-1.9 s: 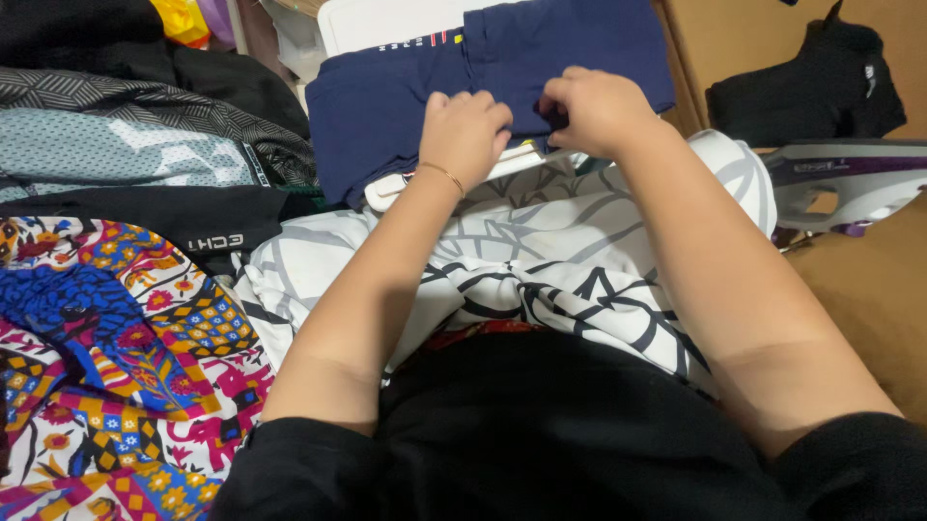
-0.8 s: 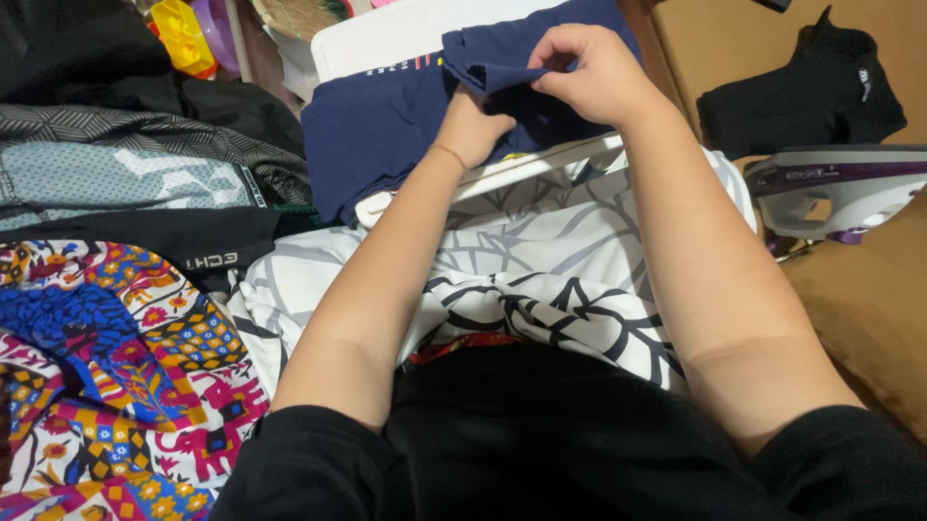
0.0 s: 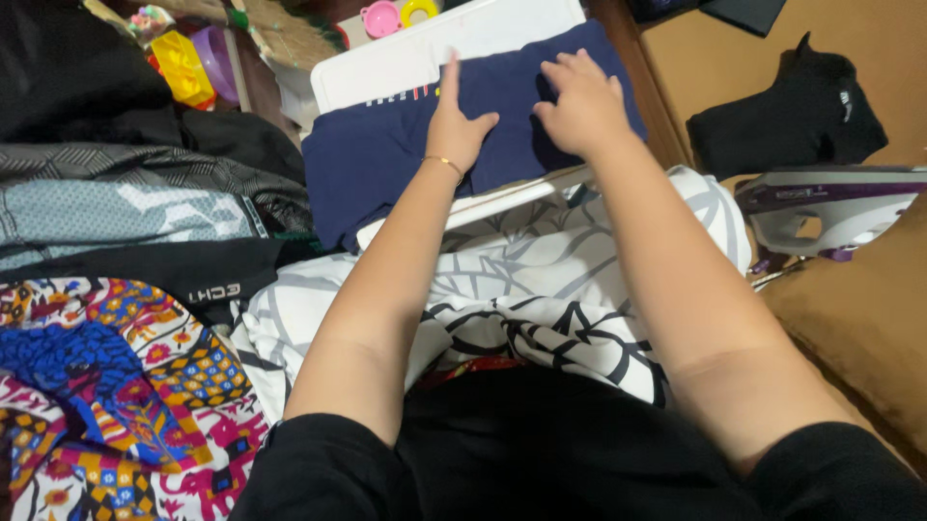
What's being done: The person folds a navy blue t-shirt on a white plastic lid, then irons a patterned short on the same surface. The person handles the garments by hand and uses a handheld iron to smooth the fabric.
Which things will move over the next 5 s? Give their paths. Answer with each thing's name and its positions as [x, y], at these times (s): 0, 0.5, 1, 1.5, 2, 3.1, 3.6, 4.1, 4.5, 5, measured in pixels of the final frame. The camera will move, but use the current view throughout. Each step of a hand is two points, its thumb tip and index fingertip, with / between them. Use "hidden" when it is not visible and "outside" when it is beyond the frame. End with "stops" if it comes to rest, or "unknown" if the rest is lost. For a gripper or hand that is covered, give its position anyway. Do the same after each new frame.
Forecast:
navy blue printed t-shirt: [475, 127] [466, 122] [456, 123] [459, 126] [454, 126] [469, 124] [466, 133] [463, 131] [466, 127] [477, 129]
left hand: [496, 120]/[449, 50] [464, 128]/[438, 59] [441, 136]/[407, 72] [479, 118]/[461, 77] [409, 111]/[395, 70] [437, 92]/[407, 61] [437, 74]/[426, 78] [426, 77]/[413, 79] [412, 82]/[406, 69] [490, 131]/[470, 82]
right hand: [538, 112]/[547, 64] [562, 45]/[567, 12] [554, 39]/outside [500, 89]/[527, 35] [474, 109]/[493, 54] [589, 50]/[585, 17] [552, 36]/[554, 41] [556, 42]/[572, 44] [570, 23]/[587, 15] [555, 72]/[590, 17]

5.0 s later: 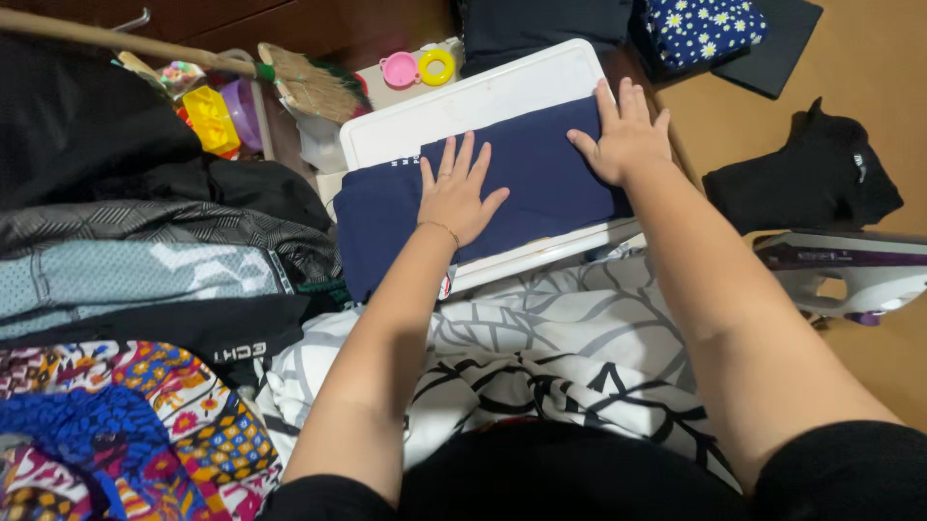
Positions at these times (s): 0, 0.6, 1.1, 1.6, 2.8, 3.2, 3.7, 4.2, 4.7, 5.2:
navy blue printed t-shirt: [492, 188] [473, 192] [473, 165] [469, 201] [512, 180] [477, 199] [465, 209] [465, 200] [462, 198] [449, 220]
left hand: [507, 193]/[487, 143] [348, 225]/[365, 231] [359, 247]/[372, 246] [375, 287]/[377, 265] [453, 230]/[440, 209] [461, 277]/[450, 271] [440, 273]/[425, 275] [439, 267]/[416, 264] [426, 218]/[423, 209] [424, 273]/[430, 269]
right hand: [572, 134]/[606, 81] [610, 161]/[622, 139] [477, 248]/[457, 185] [451, 298]/[417, 246] [555, 180]/[522, 185] [525, 194]/[522, 178] [525, 180]/[530, 177] [513, 167]/[519, 157] [505, 205]/[513, 163] [506, 235]/[472, 195]

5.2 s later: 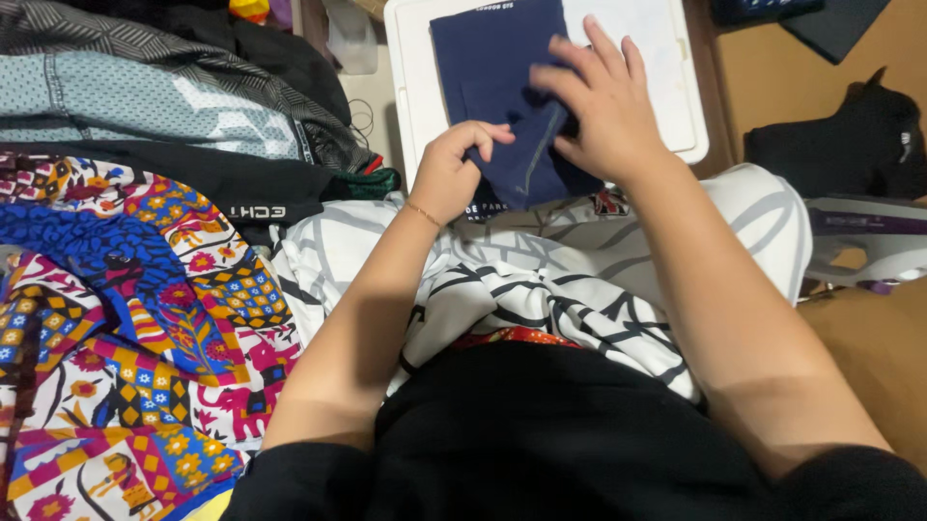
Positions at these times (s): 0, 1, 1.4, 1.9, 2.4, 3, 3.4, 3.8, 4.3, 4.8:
navy blue printed t-shirt: [514, 109] [521, 130] [525, 189] [532, 191] [538, 165] [528, 121] [533, 109] stops
left hand: [473, 161]/[482, 155] [511, 151]/[510, 131] [499, 175]/[503, 145] [510, 157]/[514, 150] [507, 161]/[525, 157] [513, 157]/[526, 130] [501, 152]/[516, 122] [497, 143]/[506, 128] [508, 130]/[520, 121] [511, 140]/[535, 119]
right hand: [563, 141]/[546, 84] [551, 154]/[532, 70] [609, 283]/[579, 265] [610, 299]/[577, 273] [629, 198]/[605, 188] [571, 112]/[570, 87] [529, 172]/[531, 116] [526, 154]/[554, 130] [517, 200]/[523, 161] [499, 227]/[536, 183]

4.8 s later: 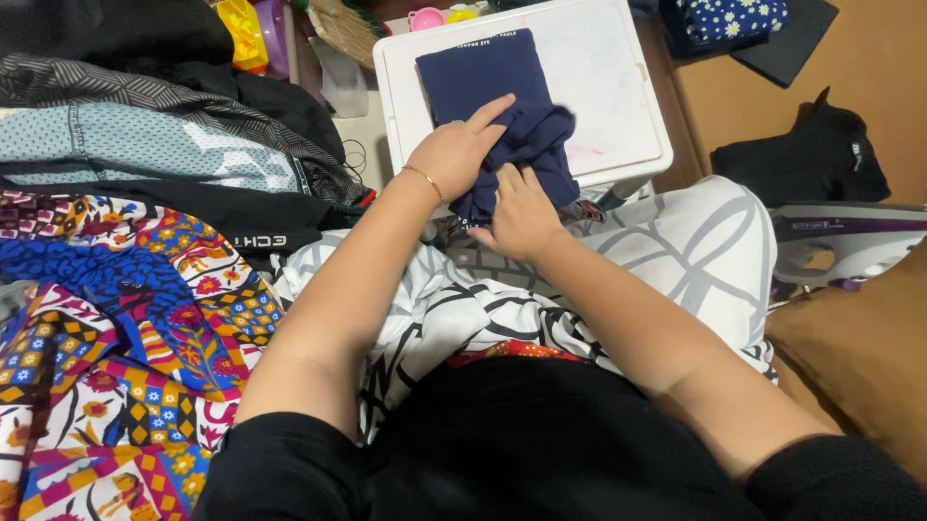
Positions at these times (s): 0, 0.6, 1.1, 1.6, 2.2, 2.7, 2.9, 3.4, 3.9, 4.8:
navy blue printed t-shirt: [495, 123] [480, 117] [480, 117] [473, 114] [471, 120] [461, 119] [449, 116] [410, 147] [419, 146] [452, 163]
left hand: [476, 154]/[497, 133] [463, 165]/[484, 143] [461, 161]/[483, 134] [486, 172]/[511, 147] [471, 200]/[463, 177] [458, 207]/[453, 197] [461, 211]/[459, 207] [476, 241]/[474, 241] [388, 165]/[376, 148] [424, 166]/[420, 140]
right hand: [475, 236]/[506, 193] [486, 182]/[480, 158] [467, 171]/[469, 165] [462, 180]/[465, 162] [453, 170]/[444, 131] [399, 134]/[384, 107] [392, 133]/[360, 101] [350, 157]/[346, 138] [489, 143]/[490, 117] [551, 123]/[548, 121]

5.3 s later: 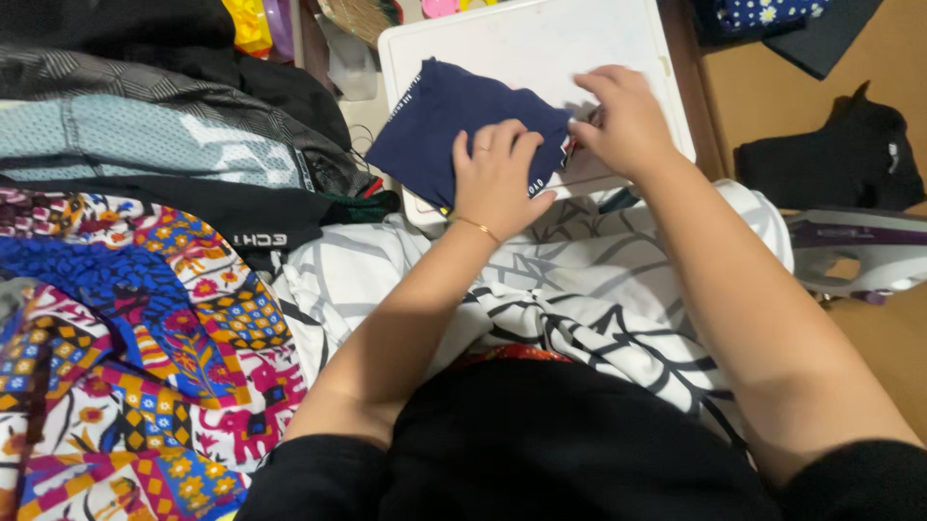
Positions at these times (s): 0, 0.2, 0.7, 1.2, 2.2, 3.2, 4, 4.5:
navy blue printed t-shirt: [466, 137] [454, 125] [457, 80] [461, 83] [473, 73] [512, 128] [517, 123] [506, 119]
left hand: [544, 197]/[535, 148] [509, 186]/[527, 158] [475, 188]/[488, 151] [499, 131]/[495, 128] [499, 82]/[503, 49] [442, 185]/[446, 176] [551, 177]/[554, 129] [515, 107]/[504, 52]
right hand: [575, 124]/[577, 83] [558, 126]/[552, 114] [529, 133]/[533, 127] [524, 138]/[525, 128] [525, 177]/[525, 171] [588, 169]/[589, 173] [564, 34]/[559, 41] [529, 50]/[533, 23]

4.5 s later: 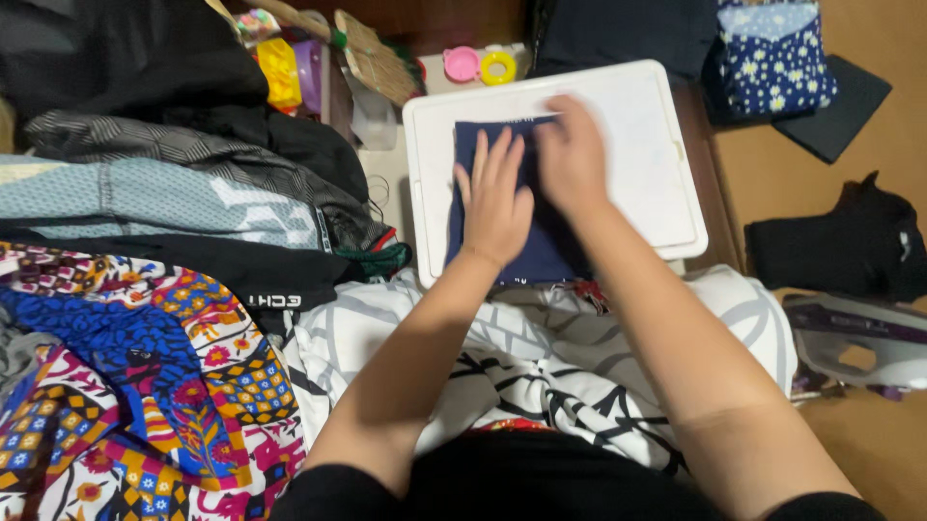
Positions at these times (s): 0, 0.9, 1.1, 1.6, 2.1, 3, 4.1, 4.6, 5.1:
navy blue printed t-shirt: [519, 200] [531, 201] [531, 201] [524, 206] [519, 224] [534, 217] [540, 226] [568, 246] [564, 252]
left hand: [529, 190]/[521, 137] [509, 254]/[494, 193] [500, 317]/[502, 240] [490, 260]/[495, 234] [446, 242]/[462, 231] [428, 258]/[432, 216] [507, 248]/[436, 192] [522, 271]/[524, 257] [461, 261]/[508, 261]
right hand: [546, 133]/[551, 109] [519, 236]/[540, 167] [505, 299]/[514, 223] [541, 262]/[527, 226] [612, 219]/[582, 218] [627, 214]/[635, 156] [644, 197]/[645, 186] [588, 276]/[568, 286] [616, 255]/[615, 233]

